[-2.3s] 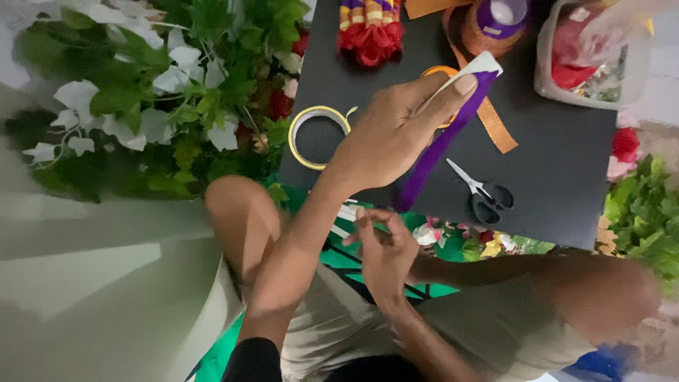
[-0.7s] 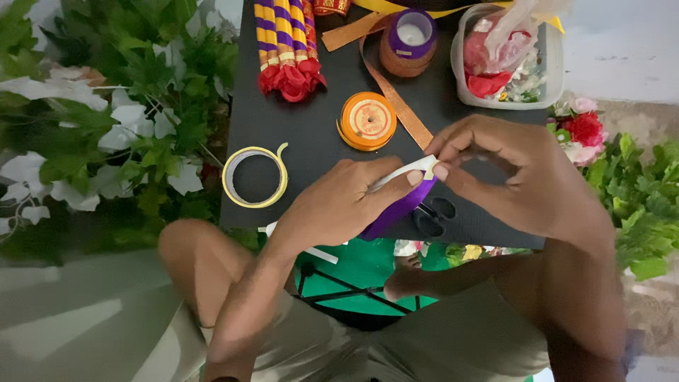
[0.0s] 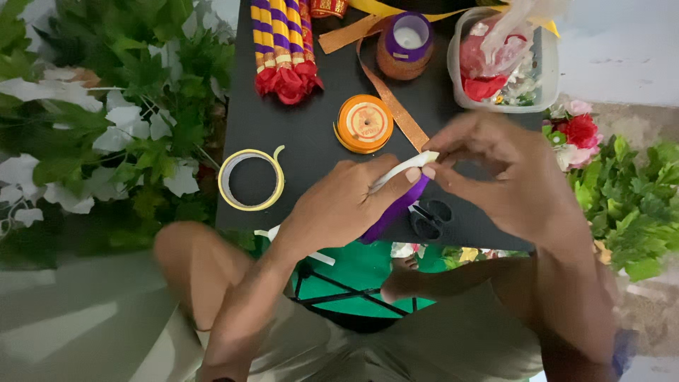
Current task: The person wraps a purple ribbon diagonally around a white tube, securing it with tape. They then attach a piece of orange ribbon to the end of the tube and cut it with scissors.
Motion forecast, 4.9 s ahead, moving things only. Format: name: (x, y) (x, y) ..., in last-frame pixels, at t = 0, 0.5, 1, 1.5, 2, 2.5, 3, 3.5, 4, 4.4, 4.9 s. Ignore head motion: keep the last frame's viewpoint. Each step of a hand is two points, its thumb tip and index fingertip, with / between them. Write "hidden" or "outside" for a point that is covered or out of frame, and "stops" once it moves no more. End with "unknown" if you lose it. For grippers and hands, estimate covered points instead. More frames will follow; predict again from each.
white tube: (363, 192) (361, 190) (361, 192) (360, 194) (360, 191) (363, 192) (374, 185) (372, 188) (384, 198) (387, 199) (383, 195)
purple ribbon strip: (398, 208) (396, 205) (403, 200) (418, 188) (413, 192) (409, 195) (403, 201) (404, 180) (412, 187) stops
small piece of yellowish tape: (430, 157) (423, 154) (426, 156) (429, 153) (429, 153) (431, 146) (432, 140) (411, 121) (426, 135) (418, 134) (414, 126)
left hand: (414, 172)/(383, 198) (412, 169)/(394, 188) (414, 171)/(388, 188) (417, 177)/(387, 184) (416, 173)/(388, 180) (417, 169)/(391, 183) (420, 155)/(397, 191) (391, 133)/(401, 175) (402, 149)/(403, 195) (412, 138)/(399, 199) (407, 134)/(393, 191)
right hand: (433, 171)/(443, 154) (430, 164)/(424, 148) (439, 160)/(438, 141) (436, 152)/(431, 154) (437, 147)/(426, 151) (432, 162)/(428, 155) (434, 158)/(433, 149) unknown

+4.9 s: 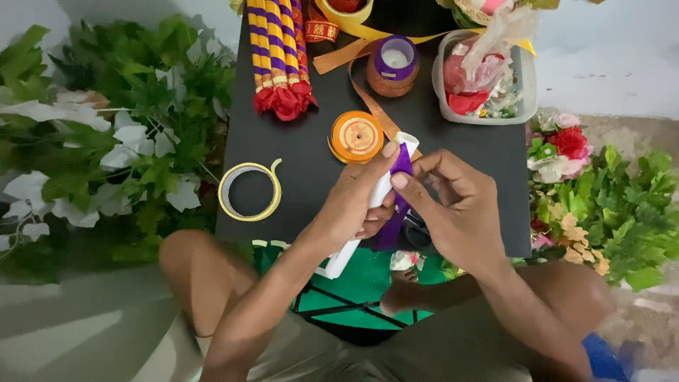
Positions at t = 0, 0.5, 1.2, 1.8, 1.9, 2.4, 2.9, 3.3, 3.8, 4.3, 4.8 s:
white tube: (373, 202) (370, 204) (373, 204) (374, 190) (374, 189) (374, 195) (376, 197) (380, 197) (375, 188) (376, 190) (377, 196)
purple ribbon strip: (400, 195) (398, 162) (397, 157) (399, 152) (398, 152) (395, 155) (396, 160) (401, 157) (395, 157) (391, 160) (388, 164)
small piece of yellowish tape: (400, 137) hidden hidden hidden hidden hidden hidden hidden hidden (402, 123) (402, 128)
left hand: (393, 144)/(383, 198) (381, 136)/(382, 201) (384, 136)/(387, 198) (385, 135)/(386, 195) (383, 133)/(384, 193) (374, 141)/(381, 192) (377, 137)/(376, 199) (391, 139)/(408, 195) (384, 133)/(386, 190) (376, 133)/(375, 193) (374, 137)/(375, 199)
right hand: (399, 179)/(403, 185) (401, 165)/(400, 183) (398, 161)/(389, 168) (402, 160)/(403, 164) (404, 159)/(402, 167) (403, 158)/(403, 173) (401, 164)/(399, 164) (402, 155)/(395, 159) (399, 161)/(399, 169) (399, 162)/(396, 176) (398, 167)/(389, 165)

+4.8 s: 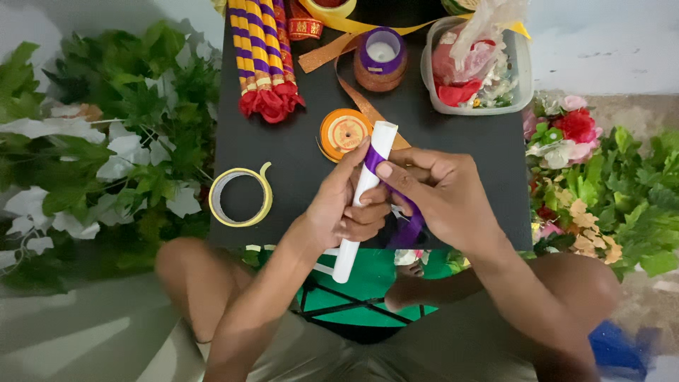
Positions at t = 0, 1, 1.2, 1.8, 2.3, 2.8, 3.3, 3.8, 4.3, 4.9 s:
white tube: (365, 196) (364, 186) (364, 187) (363, 192) (364, 187) (359, 183) (359, 185) (365, 189) (368, 183) (360, 181)
small piece of yellowish tape: (387, 124) (386, 117) (383, 120) (381, 126) (389, 119) (375, 111) (375, 113) (386, 117) (388, 112) (377, 106)
left hand: (359, 136)/(364, 199) (356, 127)/(363, 190) (354, 129)/(361, 192) (353, 135)/(356, 197) (363, 134)/(377, 190) (351, 129)/(365, 188) (353, 131)/(362, 191) (362, 134)/(376, 196) (369, 136)/(377, 191) (352, 126)/(363, 188)

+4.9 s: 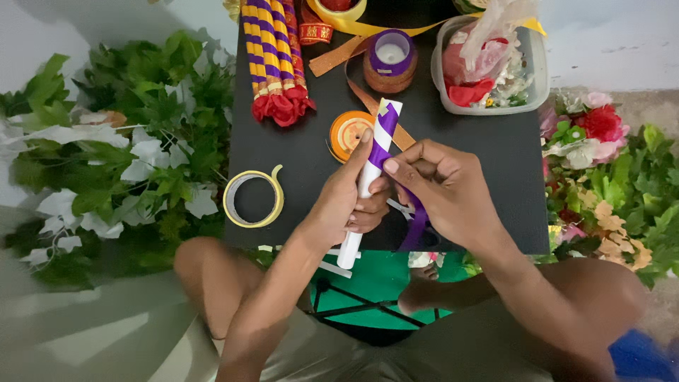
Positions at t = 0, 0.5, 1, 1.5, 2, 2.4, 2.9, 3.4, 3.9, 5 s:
white tube: (368, 183) (371, 188) (384, 177) (375, 171) (375, 176) (376, 181) (388, 170) (380, 167) (379, 168) (391, 164)
purple ribbon strip: (379, 156) (380, 161) (395, 153) (385, 154) (383, 157) (383, 162) (395, 153) (387, 153) (387, 154) (397, 150)
left hand: (359, 128)/(371, 189) (365, 135)/(367, 198) (381, 141)/(397, 190) (369, 132)/(380, 186) (367, 130)/(374, 188) (368, 139)/(372, 196) (381, 142)/(397, 193) (370, 133)/(383, 191) (364, 135)/(379, 188) (385, 143)/(394, 190)
right hand: (392, 161)/(390, 175) (388, 169)/(382, 169) (398, 159)/(389, 158) (395, 161)/(393, 171) (393, 161)/(392, 175) (390, 165)/(385, 168) (401, 155)/(393, 155) (398, 159)/(391, 171) (395, 160)/(393, 172) (400, 157)/(394, 158)

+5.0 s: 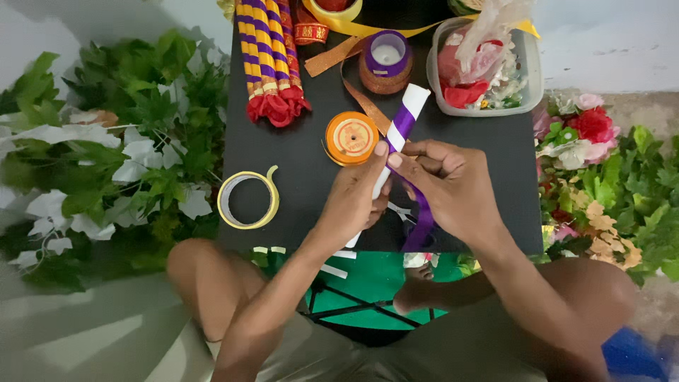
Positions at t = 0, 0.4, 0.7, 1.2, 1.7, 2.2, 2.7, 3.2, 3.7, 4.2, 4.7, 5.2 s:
white tube: (386, 166) (376, 162) (376, 164) (377, 169) (387, 161) (375, 152) (377, 156) (379, 161) (389, 155) (378, 146) (381, 151) (384, 158)
purple ribbon strip: (393, 152) (383, 155) (381, 156) (380, 160) (389, 153) (382, 151) (379, 153) (379, 159) (393, 150) (383, 152) (383, 155) (384, 160)
small piece of yellowish tape: hidden hidden hidden (413, 88) (424, 83) (402, 73) (405, 75) (409, 79) (420, 79) (398, 66) (402, 67) hidden
left hand: (380, 144)/(389, 191) (367, 134)/(379, 187) (362, 133)/(376, 189) (364, 137)/(371, 196) (375, 136)/(395, 190) (367, 135)/(379, 185) (362, 131)/(374, 187) (367, 135)/(372, 195) (384, 145)/(394, 193) (370, 133)/(376, 183) (366, 131)/(374, 187) (370, 139)/(375, 199)
right hand: (395, 159)/(390, 159) (391, 161)/(389, 168) (389, 161)/(389, 172) (387, 167)/(386, 168) (398, 157)/(388, 159) (390, 161)/(387, 168) (391, 162)/(389, 172) (387, 169)/(381, 168) (394, 158)/(387, 158) (391, 161)/(389, 169) (395, 163)/(392, 171) (391, 170)/(382, 171)

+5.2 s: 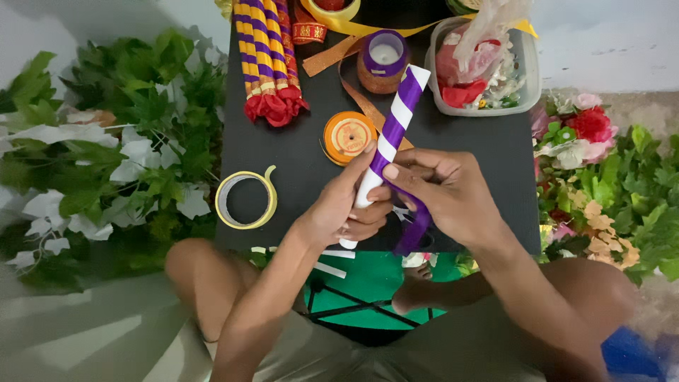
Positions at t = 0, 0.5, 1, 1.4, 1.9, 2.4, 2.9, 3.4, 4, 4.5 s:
white tube: (382, 157) (391, 147) (377, 140) (378, 143) (381, 149) (393, 139) (381, 131) (383, 135) (392, 139) (395, 128)
purple ribbon strip: (382, 159) (393, 151) (378, 151) (377, 154) (378, 160) (392, 150) (378, 151) (378, 156) (387, 154) (392, 147)
left hand: (368, 137)/(373, 198) (381, 141)/(388, 190) (362, 128)/(372, 182) (359, 129)/(367, 186) (365, 138)/(369, 197) (379, 141)/(388, 192) (361, 131)/(374, 186) (359, 133)/(367, 193) (372, 138)/(394, 192) (378, 143)/(388, 191)
right hand: (389, 169)/(380, 170) (393, 156)/(387, 158) (385, 160)/(383, 167) (384, 164)/(384, 171) (383, 170)/(375, 169) (391, 159)/(386, 154) (389, 162)/(386, 168) (390, 168)/(390, 172) (389, 166)/(382, 158) (395, 159)/(392, 155)

